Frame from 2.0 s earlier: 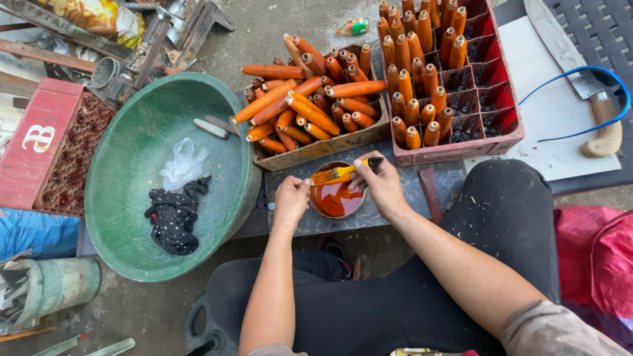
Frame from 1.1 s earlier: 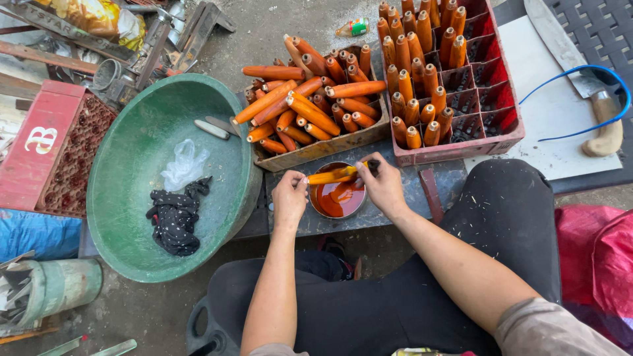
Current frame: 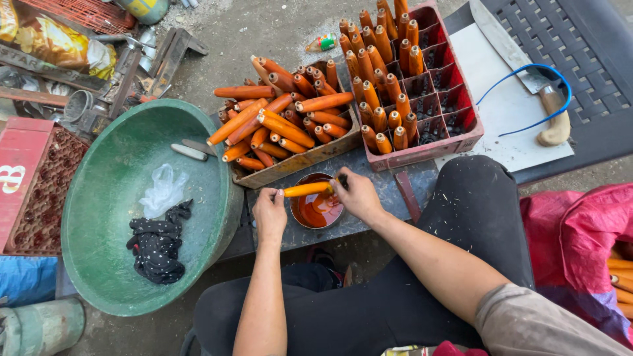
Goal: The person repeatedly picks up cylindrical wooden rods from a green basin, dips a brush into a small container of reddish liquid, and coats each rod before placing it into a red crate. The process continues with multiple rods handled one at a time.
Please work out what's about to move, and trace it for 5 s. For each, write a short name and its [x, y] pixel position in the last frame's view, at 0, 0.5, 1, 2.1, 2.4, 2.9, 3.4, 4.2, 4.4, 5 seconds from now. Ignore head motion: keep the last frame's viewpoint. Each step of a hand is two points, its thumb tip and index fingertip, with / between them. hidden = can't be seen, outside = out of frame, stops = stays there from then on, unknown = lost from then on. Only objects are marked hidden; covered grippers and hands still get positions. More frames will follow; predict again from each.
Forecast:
yellow-handled paintbrush: [337, 184] [326, 179] [332, 193] [338, 197] [338, 195] [323, 199] [323, 191] [324, 212] [325, 209] [327, 204]
tapered wooden rod: [307, 189] [310, 192] [298, 198] [417, 94] stops
tapered wooden rod: hidden hidden hidden hidden hidden [217, 158] [194, 151] [332, 190] [318, 201] [275, 204]
left hand: [280, 190]/[276, 192] [287, 196]/[282, 193] [277, 200]/[274, 197] [405, 64]/[406, 50] [357, 124]/[355, 109] [201, 164]/[200, 165] [193, 156]/[191, 157] [301, 197]/[300, 181] [296, 197]/[295, 180] [263, 207]/[257, 205]
right hand: [332, 182]/[338, 181] [335, 175]/[334, 176] [331, 189]/[337, 187] [334, 200]/[343, 180] [334, 200]/[344, 182] [332, 192]/[335, 178] [334, 185]/[337, 172] [318, 204]/[318, 189] [315, 216]/[322, 202] [330, 196]/[339, 181]

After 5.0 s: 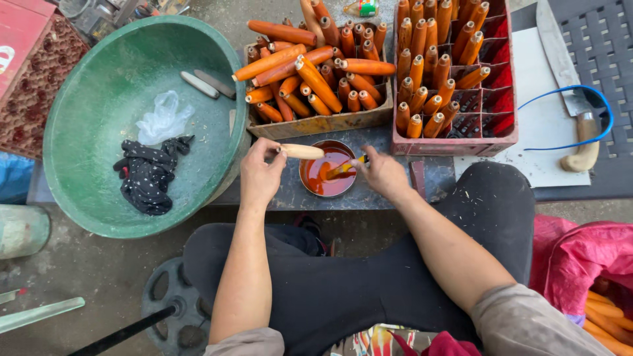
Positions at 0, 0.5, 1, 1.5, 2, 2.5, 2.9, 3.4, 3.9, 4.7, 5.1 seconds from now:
yellow-handled paintbrush: [346, 166] [337, 169] [338, 174] [351, 152] [349, 150] [351, 149] [350, 153] [355, 156] [352, 148] [338, 150] [339, 152]
tapered wooden rod: [301, 151] [315, 160] [320, 163] [319, 159] [320, 158] [321, 159] stops
left hand: [285, 152]/[279, 149] [294, 155]/[288, 156] [299, 158]/[296, 158] [298, 158]/[295, 160] [299, 159]/[296, 162] [300, 159]/[297, 161] [300, 160]/[296, 162] [294, 158]/[290, 159] stops
right hand: [351, 159]/[364, 146] [342, 164]/[345, 159] [341, 163]/[345, 160] [363, 141]/[364, 142] [364, 139]/[364, 141] [364, 139]/[365, 141] [361, 143]/[363, 144] [353, 153]/[358, 151] [362, 142]/[364, 141] [357, 143]/[355, 143] [359, 144]/[358, 145]

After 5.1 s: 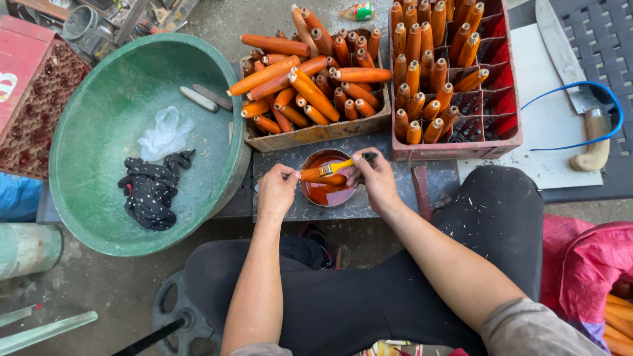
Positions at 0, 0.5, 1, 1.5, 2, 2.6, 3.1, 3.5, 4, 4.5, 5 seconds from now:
yellow-handled paintbrush: [339, 165] [352, 171] [347, 163] [346, 169] [350, 171] [351, 171] [340, 164] [343, 162] [355, 176] [348, 171] [342, 171]
right hand: [359, 157]/[358, 157] [350, 171]/[357, 168] [361, 152]/[361, 154] [360, 156]/[360, 158] [359, 160]/[361, 161] [353, 163]/[359, 161] [360, 155]/[359, 155] [364, 152]/[362, 154] [356, 167]/[361, 165] [352, 162]/[356, 162] [356, 160]/[355, 161]

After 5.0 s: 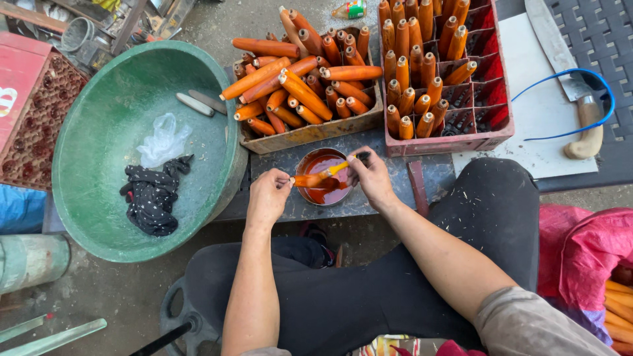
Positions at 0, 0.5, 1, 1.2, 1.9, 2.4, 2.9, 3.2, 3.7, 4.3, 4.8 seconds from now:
yellow-handled paintbrush: [336, 169] [349, 172] [344, 176] [347, 174] [348, 176] [345, 180] [342, 184] [337, 183] [333, 173] [348, 177] [344, 181]
tapered wooden rod: [315, 182] [301, 176] [459, 88] [473, 74] [460, 69] stops
tapered wooden rod: [207, 101] [207, 101] [207, 101] [207, 101] [207, 101] [207, 101] [207, 101] [207, 101] [200, 112] [156, 159] [277, 158]
left hand: [291, 180]/[286, 176] [286, 170]/[281, 164] [442, 75]/[436, 65] [478, 58]/[470, 52] [468, 27]/[460, 24] [464, 60]/[464, 60] [282, 87]/[278, 78] [203, 124]/[204, 113] [212, 115]/[212, 111] [198, 190]/[176, 145] [285, 160]/[255, 134]
right hand: [350, 158]/[349, 159] [351, 164]/[356, 162] [345, 167]/[352, 162] [346, 169]/[352, 161] [346, 172]/[352, 161] [343, 178]/[347, 175] [356, 172]/[358, 175] [357, 171]/[356, 172] [346, 162]/[347, 164] [356, 167]/[358, 169] [350, 172]/[353, 173]

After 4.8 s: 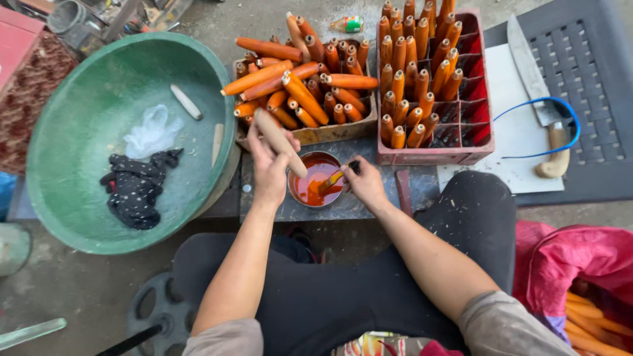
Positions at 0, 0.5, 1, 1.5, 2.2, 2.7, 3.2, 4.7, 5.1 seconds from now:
yellow-handled paintbrush: [337, 175] [337, 171] [340, 160] [336, 152] [336, 155] [343, 166] [341, 163] [333, 153] [333, 152]
tapered wooden rod: [280, 142] [312, 163] [305, 162] [320, 168] [320, 167] [311, 168] [312, 170] [319, 162] [320, 161]
left hand: [288, 146]/[260, 118] [304, 157]/[300, 145] [288, 154]/[287, 149] [296, 164]/[293, 159] [295, 164]/[292, 159] [286, 167]/[282, 163] [287, 168]/[281, 165] [291, 166]/[289, 163] [294, 165]/[292, 160]
right hand: [344, 167]/[346, 169] [336, 171]/[340, 165] [353, 148]/[355, 150] [358, 143]/[358, 145] [357, 147]/[355, 149] [352, 155]/[356, 156] [344, 157]/[348, 156] [352, 146]/[351, 147] [354, 144]/[354, 145]

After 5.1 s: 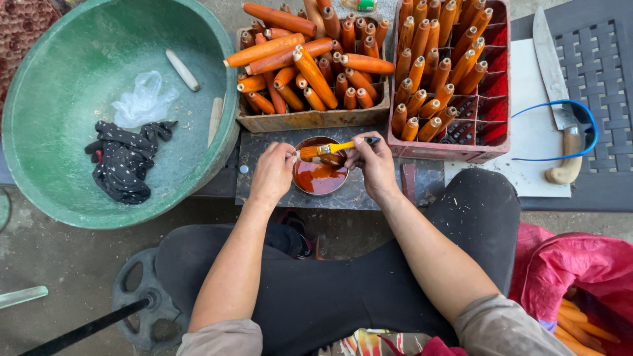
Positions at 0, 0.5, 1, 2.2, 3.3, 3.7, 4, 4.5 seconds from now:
yellow-handled paintbrush: [336, 147] [342, 149] [344, 157] [338, 159] [341, 166] [338, 147] [337, 148] [334, 155]
tapered wooden rod: [321, 156] [322, 158] [317, 156] [313, 169] stops
right hand: [360, 140]/[359, 141] [364, 139]/[363, 141] [350, 152]/[355, 150] [357, 149]/[357, 150] [342, 158]/[347, 158] [360, 140]/[360, 140] [361, 144]/[360, 143] [358, 148]/[358, 148]

